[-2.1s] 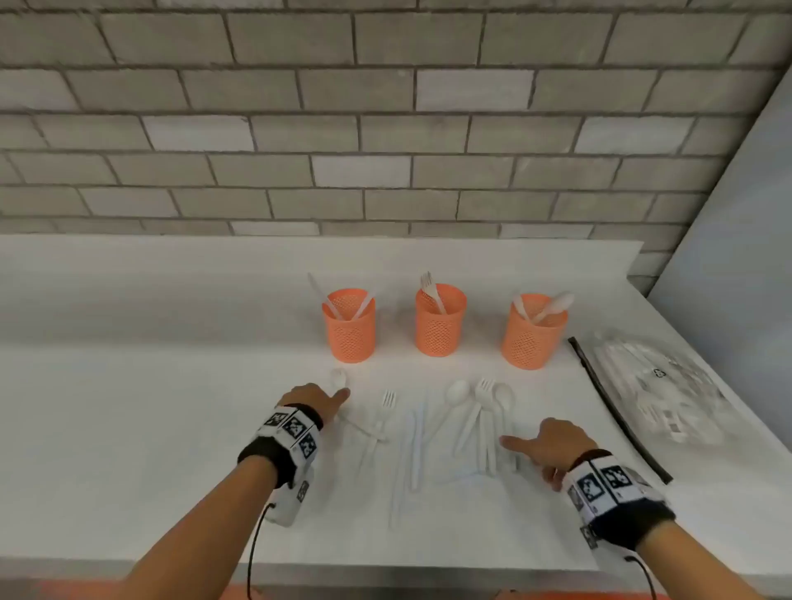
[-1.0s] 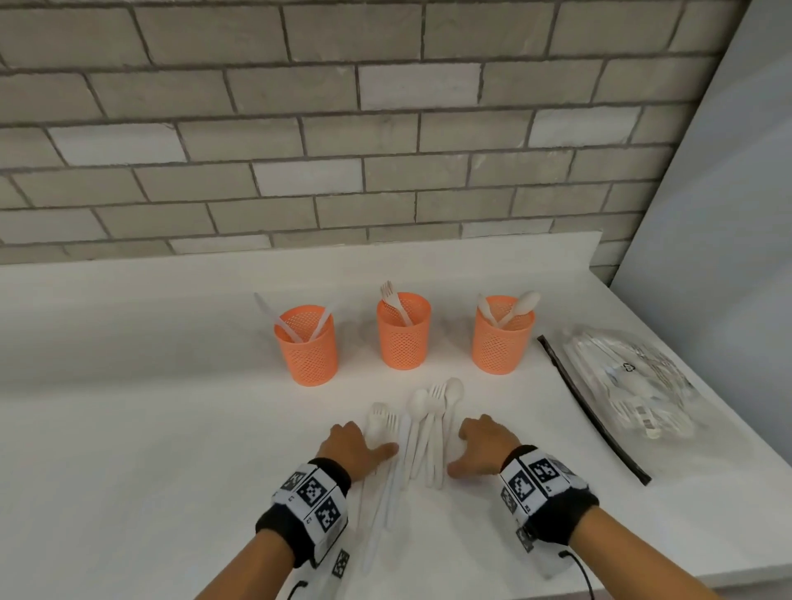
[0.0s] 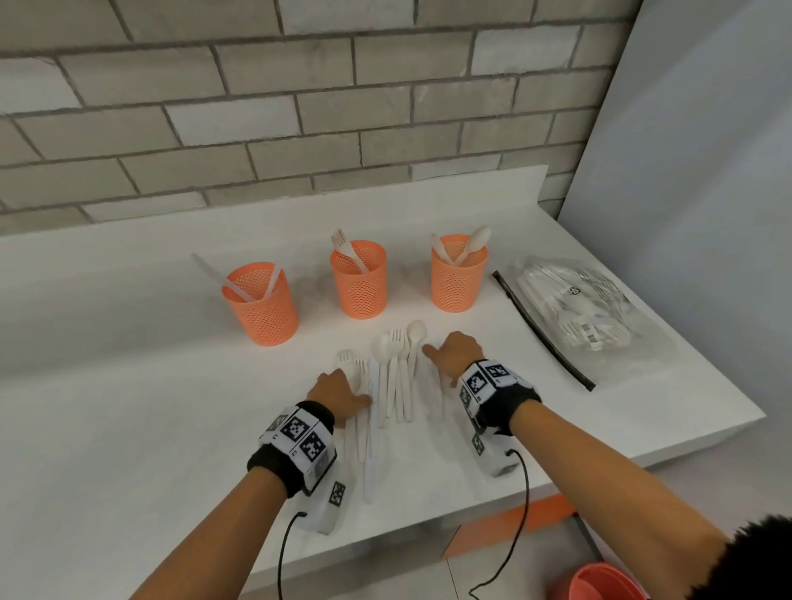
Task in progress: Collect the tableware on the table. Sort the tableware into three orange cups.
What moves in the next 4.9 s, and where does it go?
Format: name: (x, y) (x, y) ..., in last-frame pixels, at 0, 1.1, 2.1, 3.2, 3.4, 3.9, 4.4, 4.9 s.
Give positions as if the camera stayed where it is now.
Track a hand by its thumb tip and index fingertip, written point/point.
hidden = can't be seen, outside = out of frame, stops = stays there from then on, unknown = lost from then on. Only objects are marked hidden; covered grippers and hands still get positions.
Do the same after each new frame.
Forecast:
bunch of white plastic cutlery: (391, 377) (398, 354) (399, 287) (371, 295) (377, 297) (408, 314) (428, 319) (437, 320)
white plastic knives: (371, 427) hidden hidden hidden hidden hidden (395, 322) (349, 265)
left hand: (370, 394)/(344, 387) (359, 386)/(364, 391) (348, 366)/(365, 381) (354, 325)/(372, 320) (365, 324)/(381, 324) (363, 274)/(379, 286) (375, 275)/(390, 286) (371, 259)/(370, 267)
right hand: (418, 346)/(437, 365) (405, 385)/(413, 369) (382, 306)/(394, 288) (328, 307)/(342, 294) (340, 309)/(344, 299) (381, 327)/(371, 318) (407, 337)/(382, 327) (416, 336)/(410, 332)

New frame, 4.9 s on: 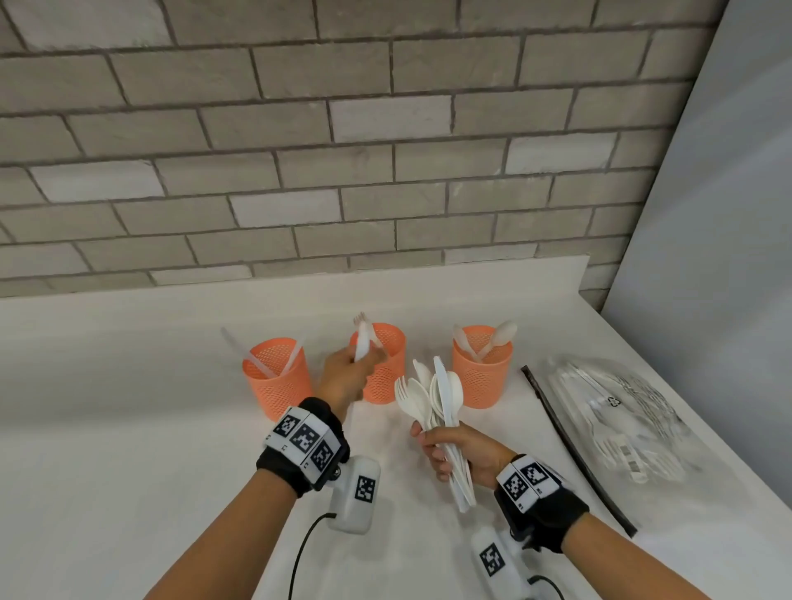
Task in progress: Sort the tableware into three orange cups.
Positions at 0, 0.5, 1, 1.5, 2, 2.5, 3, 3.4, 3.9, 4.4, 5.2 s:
bunch of white plastic cutlery: (443, 427) (426, 435) (413, 441) (425, 423) (419, 421) (407, 424) (406, 419) (407, 421) (401, 424) (429, 426) (438, 435)
white plastic knives: (359, 356) (358, 361) (338, 363) (325, 355) (374, 365) (338, 357) (233, 300) (266, 346) stops
white plastic forks: hidden hidden hidden hidden hidden hidden hidden hidden (379, 407) (362, 395) (389, 413)
left hand: (383, 350)/(380, 359) (380, 356)/(379, 368) (344, 341)/(364, 359) (342, 337)/(342, 329) (390, 358)/(392, 370) (341, 339)/(361, 350) (227, 262)/(248, 284) (275, 318)/(277, 319) (366, 369)/(370, 379) (339, 364)/(358, 365) (386, 393)/(392, 399)
right hand: (420, 440)/(414, 435) (401, 447)/(387, 439) (391, 458)/(371, 450) (398, 423)/(401, 422) (391, 428)/(396, 415) (377, 432)/(377, 426) (381, 404)/(367, 407) (381, 403)/(366, 407) (378, 399)/(359, 419) (409, 409)/(391, 414) (412, 415)/(394, 419)

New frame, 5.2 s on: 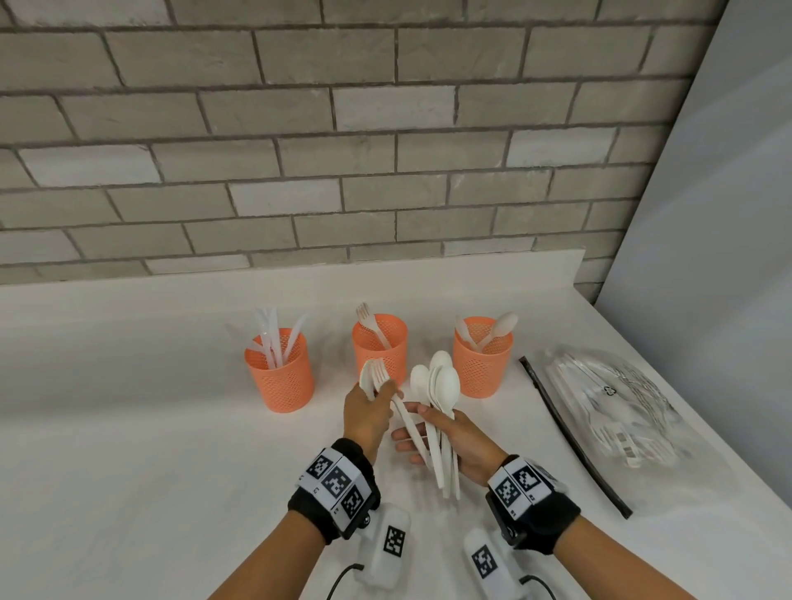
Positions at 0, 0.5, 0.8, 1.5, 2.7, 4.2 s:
bunch of white plastic cutlery: (442, 423) (451, 425) (452, 427) (455, 416) (479, 295) (499, 284)
white plastic forks: (394, 402) (400, 403) (406, 398) (420, 397) (371, 307) (369, 330)
left hand: (390, 382)/(396, 388) (431, 386)/(426, 392) (426, 387)/(426, 393) (422, 381)/(431, 393) (373, 282)/(366, 282) (354, 194)/(354, 198)
right hand: (416, 404)/(398, 408) (425, 411)/(416, 417) (422, 407)/(411, 418) (437, 390)/(424, 409) (466, 280)/(463, 292) (485, 268)/(477, 281)

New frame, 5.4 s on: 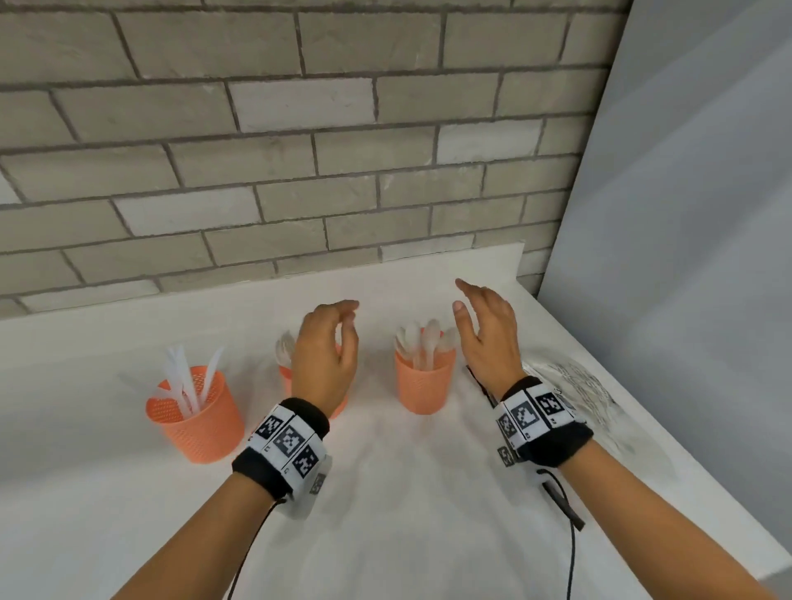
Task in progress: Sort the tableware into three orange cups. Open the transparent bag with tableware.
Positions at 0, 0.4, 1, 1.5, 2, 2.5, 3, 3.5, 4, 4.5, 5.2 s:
transparent zip bag: (582, 402) (582, 402) hidden hidden hidden hidden hidden hidden (274, 549) (254, 534) (268, 544)
left hand: (348, 320)/(356, 305) (495, 406)/(491, 436) unknown
right hand: (460, 304)/(454, 284) (676, 506)/(660, 495) unknown

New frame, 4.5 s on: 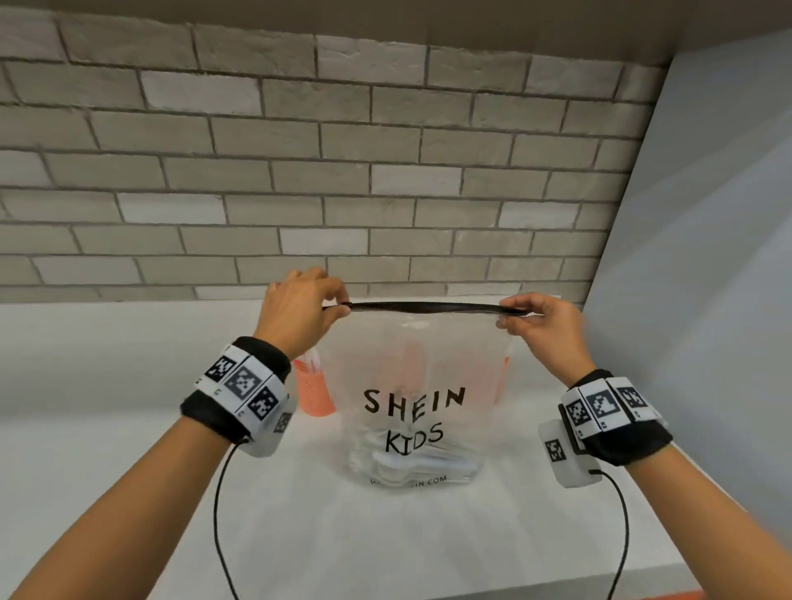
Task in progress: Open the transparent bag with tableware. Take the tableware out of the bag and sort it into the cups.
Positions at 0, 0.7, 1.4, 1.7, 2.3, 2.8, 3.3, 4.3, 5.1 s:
transparent zip bag: (416, 398) (419, 410) (423, 433) (421, 443) (418, 456) (428, 470) (420, 466) (408, 466) (418, 453)
left hand: (353, 303)/(347, 299) (376, 311)/(376, 317) (366, 378)/(346, 379) (363, 386)/(369, 377) (365, 399)/(368, 411) (408, 436)/(389, 451) (360, 404)/(365, 420) (353, 431)/(339, 417) (374, 459)/(371, 401)
right hand: (500, 321)/(499, 305) (481, 336)/(490, 329) (473, 361)/(468, 359) (451, 432)/(459, 433) (468, 407)/(465, 414) (491, 420)/(484, 420) (451, 437)/(459, 454) (464, 449)/(476, 435) (467, 457)/(456, 416)

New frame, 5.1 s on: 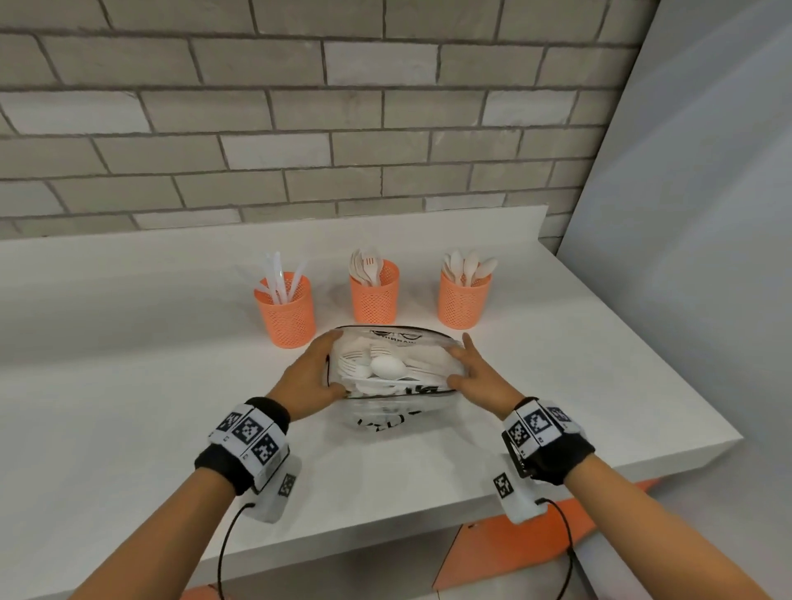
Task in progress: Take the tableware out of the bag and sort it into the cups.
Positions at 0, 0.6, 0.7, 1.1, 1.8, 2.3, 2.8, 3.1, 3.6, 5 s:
transparent zip bag: (394, 381) (389, 390) (388, 391) (383, 390) (372, 391) (375, 397) (374, 397) (375, 398) (384, 401) (384, 401)
bunch of white plastic cutlery: (394, 367) (394, 367) (394, 367) (382, 378) (376, 383) (376, 397) (378, 384) (381, 364) (392, 289) (432, 299)
left hand: (349, 389)/(343, 330) (358, 409)/(345, 345) (354, 406)/(344, 345) (347, 396)/(340, 341) (332, 404)/(330, 353) (331, 409)/(327, 357) (327, 403)/(328, 357) (330, 401)/(328, 355) (321, 322)/(346, 328) (409, 251)/(405, 257)
right hand: (446, 380)/(435, 339) (440, 428)/(435, 394) (425, 400)/(420, 371) (412, 404)/(394, 365) (386, 408)/(386, 371) (386, 414)/(384, 384) (382, 405)/(380, 379) (376, 383)/(371, 356) (379, 287)/(379, 288) (405, 319)/(407, 312)

